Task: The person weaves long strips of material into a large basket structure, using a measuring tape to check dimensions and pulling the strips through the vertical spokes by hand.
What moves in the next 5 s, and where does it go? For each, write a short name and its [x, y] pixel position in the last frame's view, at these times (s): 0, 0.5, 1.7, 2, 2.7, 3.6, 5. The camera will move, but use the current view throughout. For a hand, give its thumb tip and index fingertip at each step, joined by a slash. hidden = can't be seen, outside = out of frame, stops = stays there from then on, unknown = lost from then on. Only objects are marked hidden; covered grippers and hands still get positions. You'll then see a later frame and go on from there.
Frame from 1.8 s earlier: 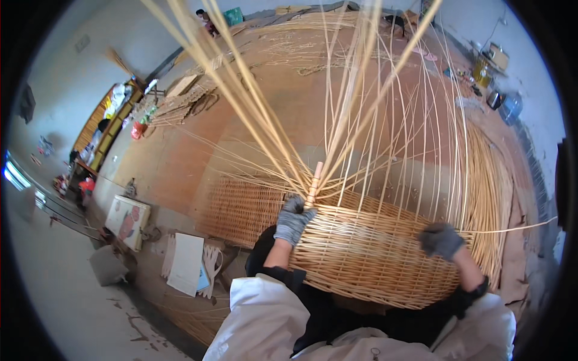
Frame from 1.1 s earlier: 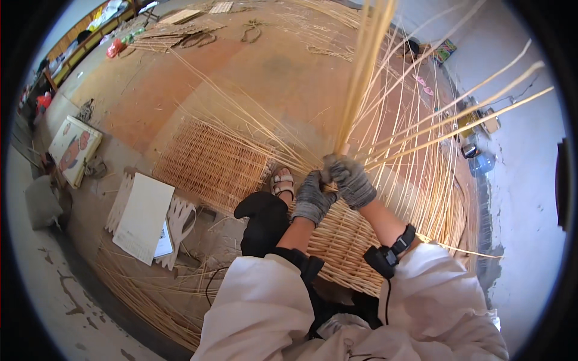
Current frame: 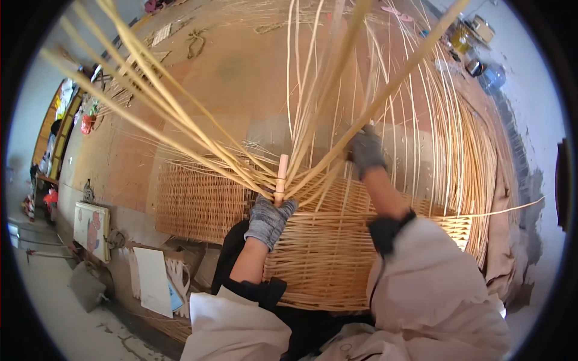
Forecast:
large wicker basket: [348, 253] [366, 260] [421, 251] [429, 259] [420, 267] [428, 257] [454, 230]
long willow strip: [352, 149] [326, 118] [455, 192] [472, 218] [482, 228] [498, 213] [478, 202]
left hand: [290, 200]/[278, 204] [304, 207]/[287, 211] [370, 201]/[354, 199] [403, 227]/[384, 225] [405, 231]/[375, 227] [441, 218]/[424, 212] [493, 226]/[487, 205]
right hand: [346, 143]/[344, 143] [322, 132]/[326, 133] [426, 198]/[424, 197] [439, 218]/[436, 216] [472, 218]/[467, 209] [495, 214]/[486, 201] [486, 201]/[485, 200]

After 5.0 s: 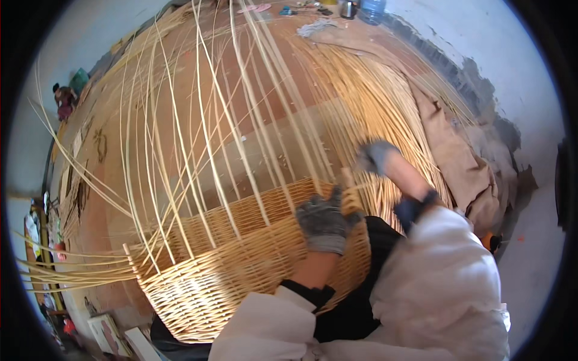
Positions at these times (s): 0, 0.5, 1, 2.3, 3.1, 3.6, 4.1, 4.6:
large wicker basket: [248, 262] [162, 330] [149, 313] [171, 307] [189, 296] [222, 292] [227, 294] [249, 287]
long willow strip: hidden hidden [129, 227] [120, 213] [185, 226] [184, 202] [233, 166] [339, 206]
left hand: [361, 218]/[336, 193] [119, 308]/[110, 301] [127, 301]/[122, 294] [137, 277]/[139, 278] [171, 271]/[169, 264] [196, 250]/[178, 242] [242, 242]/[229, 240] [255, 231]/[233, 223]
right hand: [366, 172]/[367, 170] [160, 275]/[162, 272] [129, 240]/[132, 239] [130, 232]/[130, 224] [180, 228]/[181, 224] [228, 244]/[227, 243] [237, 163]/[238, 152] [318, 195]/[316, 194]

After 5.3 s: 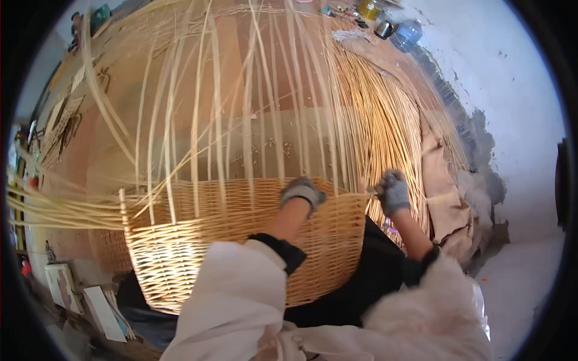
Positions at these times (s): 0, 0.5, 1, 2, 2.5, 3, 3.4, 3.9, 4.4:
large wicker basket: [244, 239] [169, 298] [151, 310] [181, 258] [209, 261] [204, 267] [245, 260] [251, 260] [263, 249]
long willow strip: hidden hidden [63, 238] [163, 165] [268, 189] [218, 179] [318, 208] [339, 203] [349, 158]
left hand: [327, 194]/[310, 194] [110, 258]/[112, 253] [109, 267]/[112, 262] [141, 218]/[143, 222] [161, 228]/[151, 211] [192, 225]/[187, 224] [237, 211]/[215, 203] [254, 212]/[239, 215] [317, 206]/[302, 199]
right hand: [372, 169]/[372, 170] [107, 261]/[116, 256] [86, 273]/[92, 265] [157, 161]/[161, 158] [232, 191]/[233, 195] [226, 158]/[234, 134] [298, 196]/[302, 187] [328, 189]/[325, 181] [349, 174]/[348, 159]

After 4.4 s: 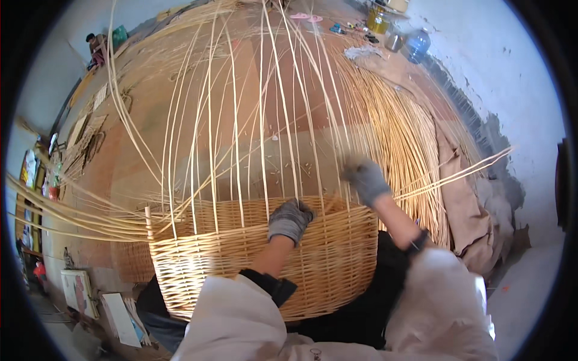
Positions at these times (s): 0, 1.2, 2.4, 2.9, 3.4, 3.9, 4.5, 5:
large wicker basket: [264, 257] [291, 234] [286, 227] [308, 221] [269, 265] [201, 317] [230, 329] [221, 338]
long willow strip: [343, 167] [386, 191] [409, 173] hidden hidden hidden hidden hidden
left hand: [314, 214]/[300, 209] [383, 211]/[362, 186] [408, 177]/[401, 178] [359, 160]/[352, 155] [163, 241]/[164, 237] [136, 305]/[129, 295] [149, 310]/[149, 301] [135, 327]/[142, 317]
right hand: [344, 182]/[342, 168] [384, 174]/[382, 175] [369, 179]/[363, 178] [374, 185]/[377, 181] [376, 177]/[377, 169] [263, 266]/[285, 261] [304, 280]/[307, 278] [301, 290]/[307, 283]

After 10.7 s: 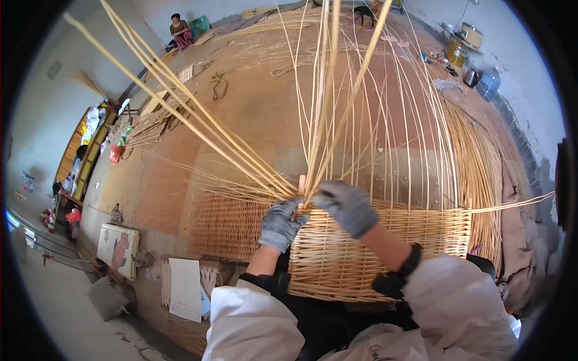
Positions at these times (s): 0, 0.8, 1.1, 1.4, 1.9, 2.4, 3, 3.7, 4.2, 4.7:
large wicker basket: [375, 253] [366, 232] [376, 233] [374, 242] [399, 236] [402, 239] [416, 230] [428, 230] [415, 228] [339, 261]
long willow strip: [330, 117] [402, 183] [406, 175] [376, 138] [432, 196] [441, 192] [436, 148] [479, 202] [485, 207] hidden
left hand: [304, 217]/[299, 202] [308, 205]/[304, 194] [329, 196]/[322, 195] [338, 204]/[329, 206] [389, 191]/[372, 184] [399, 202]/[381, 204] [439, 198]/[428, 197] [463, 191]/[453, 185] [461, 215]/[453, 194] [285, 213]/[289, 205]
right hand: [326, 196]/[334, 195] [375, 189]/[380, 187] [368, 192]/[371, 190] [359, 154]/[365, 148] [425, 184]/[424, 182] [443, 186]/[440, 179] [438, 159]/[440, 154] [483, 193]/[485, 188] [482, 197]/[482, 197] [266, 204]/[278, 200]

